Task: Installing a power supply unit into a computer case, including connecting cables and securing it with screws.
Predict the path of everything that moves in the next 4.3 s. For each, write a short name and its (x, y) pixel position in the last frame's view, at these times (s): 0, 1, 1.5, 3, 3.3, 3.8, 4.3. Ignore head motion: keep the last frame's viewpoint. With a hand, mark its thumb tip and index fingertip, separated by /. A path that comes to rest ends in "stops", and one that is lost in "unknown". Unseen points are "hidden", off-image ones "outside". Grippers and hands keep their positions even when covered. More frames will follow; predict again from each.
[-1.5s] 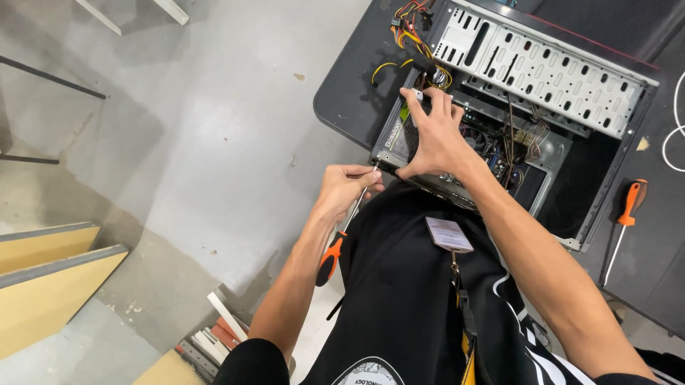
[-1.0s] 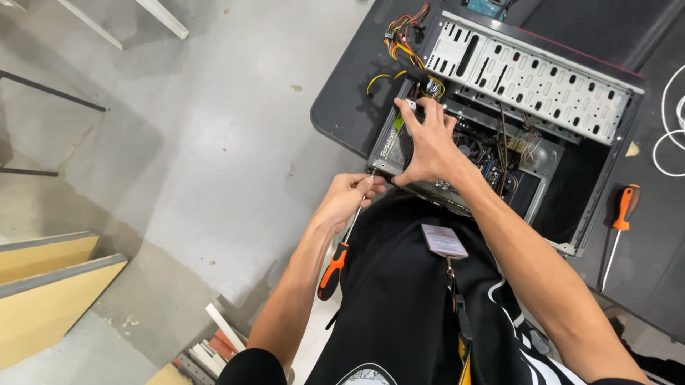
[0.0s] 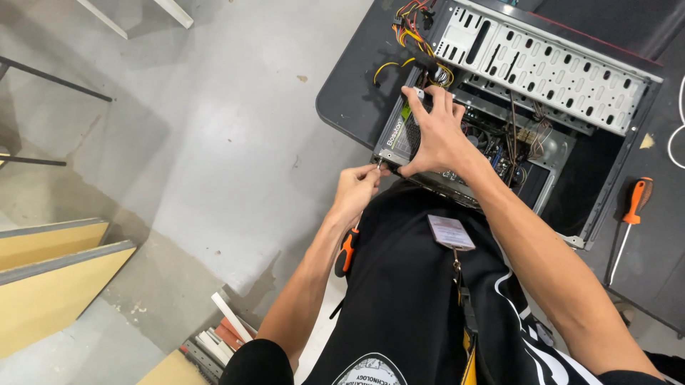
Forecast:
orange and black screwdriver: (355, 228) (351, 230) (344, 226) hidden hidden (324, 138) (327, 161)
left hand: (381, 169)/(384, 166) (377, 169)/(377, 163) (379, 166)/(382, 167) (379, 169)/(379, 175) (356, 184)/(356, 188) (332, 138)/(321, 152) (330, 157)/(328, 177)
right hand: (400, 173)/(404, 89) (401, 173)/(404, 89) (401, 172)/(404, 89) (401, 181)/(409, 87) (404, 171)/(416, 85) outside (528, 20)/(527, 24)

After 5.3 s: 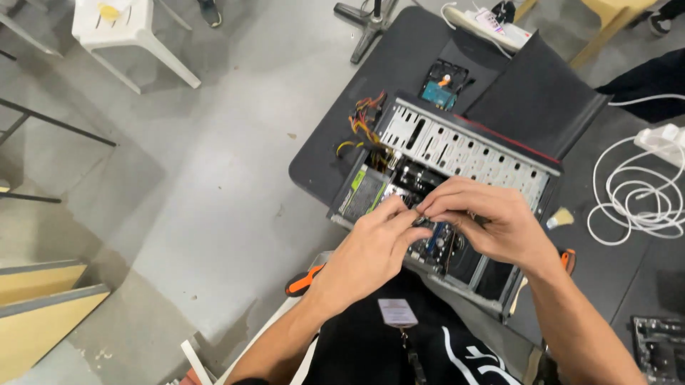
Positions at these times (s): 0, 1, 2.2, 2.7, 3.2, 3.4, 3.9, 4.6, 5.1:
orange and black screwdriver: (324, 267) (315, 333) (316, 320) (321, 302) (325, 300) (324, 301) (344, 261) (326, 292) (327, 283)
small metal screw: (424, 216) (363, 268) (349, 256) (357, 239) (357, 237) (355, 238) (356, 238) hidden hidden
left hand: (425, 229)/(423, 222) (371, 271)/(368, 285) (335, 285)/(345, 286) (341, 267)/(345, 268) (342, 266)/(346, 269) (342, 266)/(347, 269) (343, 263)/(349, 265) (326, 294)/(330, 291) (326, 300)/(329, 289)
right hand: (435, 211)/(424, 215) (365, 268)/(360, 269) (350, 256)/(350, 252) (355, 241)/(355, 236) (357, 239)/(355, 236) (356, 239)/(354, 237) (356, 240)/(355, 239) (347, 243)/(348, 244) (344, 242)/(346, 245)

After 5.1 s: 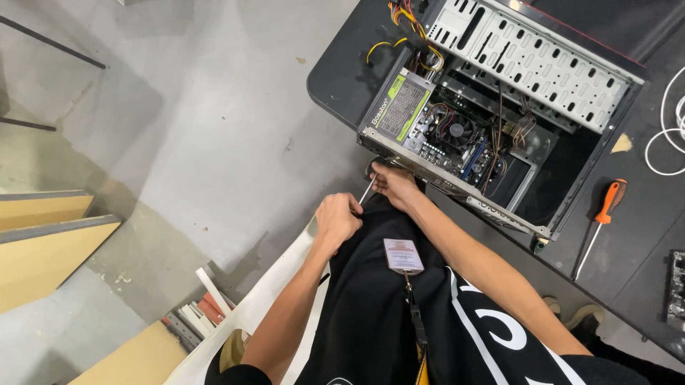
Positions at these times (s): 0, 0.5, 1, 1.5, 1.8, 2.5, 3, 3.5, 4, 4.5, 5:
orange and black screwdriver: (356, 206) (355, 213) (355, 218) (347, 210) (353, 216) (342, 206) (345, 206) (348, 210) (358, 215) (358, 220) (356, 214)
left hand: (355, 224)/(359, 212) (353, 242)/(345, 237) (350, 245)/(344, 232) (343, 231)/(332, 217) (343, 246)/(339, 228) (336, 231)/(327, 216) (342, 219)/(331, 227) (343, 225)/(337, 232) (355, 227)/(351, 237) (366, 217)/(353, 230) (362, 225)/(348, 223)
right hand: (371, 166)/(372, 170) (375, 168)/(373, 169) (378, 171)/(369, 163) (365, 169)/(371, 175) (371, 172)/(370, 170) (372, 171)/(368, 166) (395, 173)/(426, 68) (400, 166)/(410, 82) (400, 165)/(412, 85) stops

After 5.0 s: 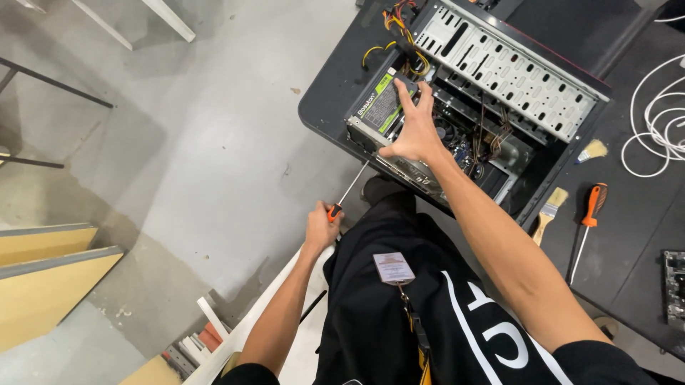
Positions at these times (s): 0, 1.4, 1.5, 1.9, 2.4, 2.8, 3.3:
orange and black screwdriver: (339, 204) (340, 203) (338, 202) (346, 196) (347, 200) (345, 192) (341, 205)
left hand: (343, 215)/(331, 212) (344, 216)/(341, 204) (348, 213)/(341, 205) (346, 195)/(352, 205) (349, 200)/(349, 200) (345, 195)/(346, 199) (351, 190)/(350, 202)

